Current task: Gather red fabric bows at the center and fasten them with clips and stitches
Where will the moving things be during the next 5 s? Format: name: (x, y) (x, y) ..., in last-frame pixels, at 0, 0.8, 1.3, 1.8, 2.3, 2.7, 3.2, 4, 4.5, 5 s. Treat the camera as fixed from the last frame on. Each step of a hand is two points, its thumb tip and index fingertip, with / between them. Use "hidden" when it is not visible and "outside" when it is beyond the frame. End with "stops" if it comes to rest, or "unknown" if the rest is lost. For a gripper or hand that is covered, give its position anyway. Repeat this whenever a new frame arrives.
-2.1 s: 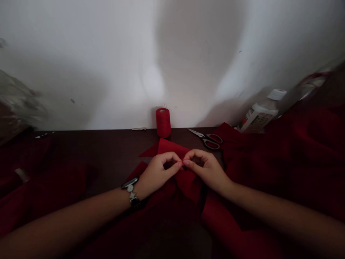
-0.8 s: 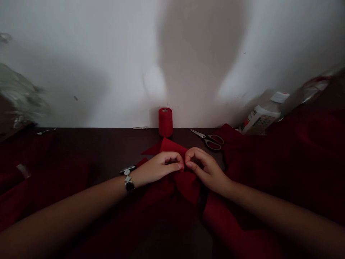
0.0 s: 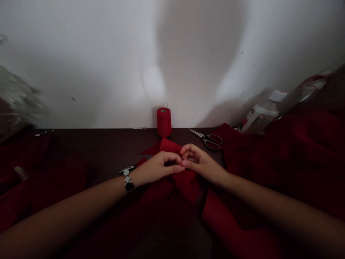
left hand: (185, 168)/(184, 172) (185, 169)/(185, 171) (179, 167)/(183, 169) (180, 167)/(183, 167) (181, 164)/(183, 165) (181, 162)/(183, 164) (181, 165)/(183, 164) (182, 166)/(182, 165) (182, 164)/(182, 165) (178, 165)/(181, 166)
right hand: (182, 163)/(182, 155) (182, 164)/(182, 160) (181, 166)/(181, 160) (180, 163)/(179, 159) (182, 161)/(180, 160) (183, 160)/(180, 159) (182, 161)/(179, 159) (182, 161)/(179, 160) (182, 159)/(180, 158) (179, 163)/(179, 164)

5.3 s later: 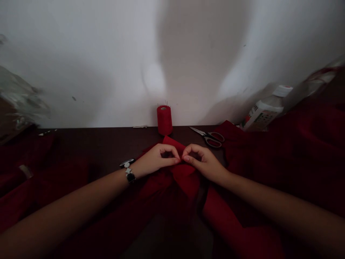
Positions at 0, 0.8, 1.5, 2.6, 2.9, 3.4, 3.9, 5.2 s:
left hand: (181, 161)/(180, 163) (175, 165)/(170, 166) (168, 167)/(164, 168) (185, 162)/(186, 164) (186, 163)/(186, 167) (184, 162)/(185, 164) (184, 164)/(185, 167) (177, 168)/(178, 155)
right hand: (183, 157)/(184, 160) (185, 165)/(185, 170) (186, 171)/(186, 177) (184, 157)/(184, 161) (181, 156)/(181, 160) (184, 161)/(185, 161) (182, 165)/(184, 162) (181, 167)/(181, 166)

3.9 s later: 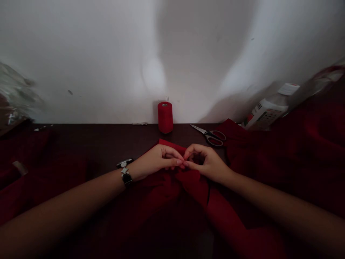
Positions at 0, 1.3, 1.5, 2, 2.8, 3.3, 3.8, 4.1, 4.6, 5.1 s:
left hand: (185, 163)/(186, 166) (178, 166)/(179, 153) (180, 166)/(179, 154) (182, 162)/(179, 153) (180, 167)/(180, 153) (182, 167)/(180, 154) (183, 166)/(180, 154) (183, 167)/(180, 155) (173, 169)/(173, 158) (167, 179)/(169, 178)
right hand: (184, 164)/(185, 161) (182, 166)/(182, 164) (182, 166)/(182, 164) (180, 166)/(182, 165) (184, 165)/(186, 168) (183, 164)/(185, 166) (182, 163)/(180, 161) (180, 165)/(180, 166) (189, 160)/(189, 165) (194, 163)/(192, 168)

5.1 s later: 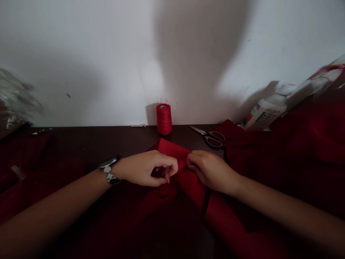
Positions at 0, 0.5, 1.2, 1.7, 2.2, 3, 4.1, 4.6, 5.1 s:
scissors: (208, 136) (208, 136) (208, 136) (208, 136) (209, 136) (210, 177) (201, 175) stops
left hand: (166, 182)/(168, 180) (176, 165)/(170, 159) (187, 180)/(182, 169) (185, 180)/(191, 173) (185, 183)/(196, 175) (177, 179)/(183, 163) (177, 180)/(183, 161) stops
right hand: (193, 165)/(192, 170) (184, 169)/(185, 171) (184, 166)/(182, 170) (188, 157)/(188, 160) (211, 140)/(214, 135) (211, 195)/(228, 187) (202, 192)/(216, 183) stops

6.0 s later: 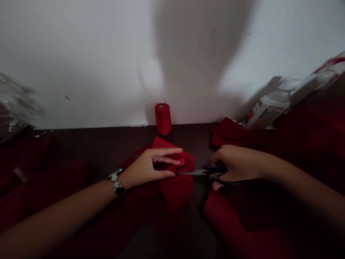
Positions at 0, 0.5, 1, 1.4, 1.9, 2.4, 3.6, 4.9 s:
red fabric bow: (169, 181) (169, 178) (170, 177) (170, 179) (174, 186) (175, 189) (172, 178) (164, 168)
scissors: (208, 173) (205, 139) (205, 143) stops
left hand: (175, 176)/(181, 150) (163, 149)/(173, 139) (168, 158)/(181, 141) (170, 159)/(182, 143) (183, 177)/(192, 180) (182, 180)/(192, 182) (185, 194)/(188, 182) (165, 154)/(165, 141)
right hand: (213, 190)/(223, 178) (211, 146)/(213, 144) (198, 156)/(189, 149) (196, 159)/(181, 146) (201, 152)/(190, 138) (174, 144)/(165, 136) (186, 143)/(172, 130) (175, 169)/(172, 122)

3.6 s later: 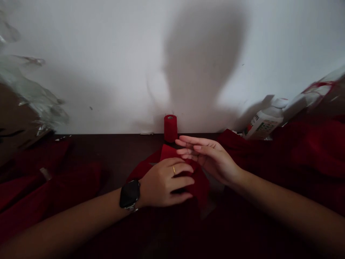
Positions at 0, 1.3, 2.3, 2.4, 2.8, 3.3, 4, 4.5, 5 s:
red fabric bow: (181, 180) (172, 172) (174, 168) (174, 168) (175, 170) (177, 171) (179, 170) (178, 170) (181, 177)
left hand: (192, 194)/(194, 184) (173, 159)/(173, 148) (169, 144)/(165, 148) (168, 140)/(167, 152) (173, 146)/(173, 147) (172, 146)/(177, 149) (174, 151)/(172, 133) (180, 163)/(176, 152) (193, 176)/(198, 164)
right hand: (193, 149)/(183, 138) (183, 172)/(181, 131) (193, 149)/(192, 119) (193, 150)/(192, 119) (193, 154)/(189, 123) (195, 150)/(193, 120) (194, 149)/(194, 120) (199, 148)/(192, 124) (193, 152)/(179, 133)

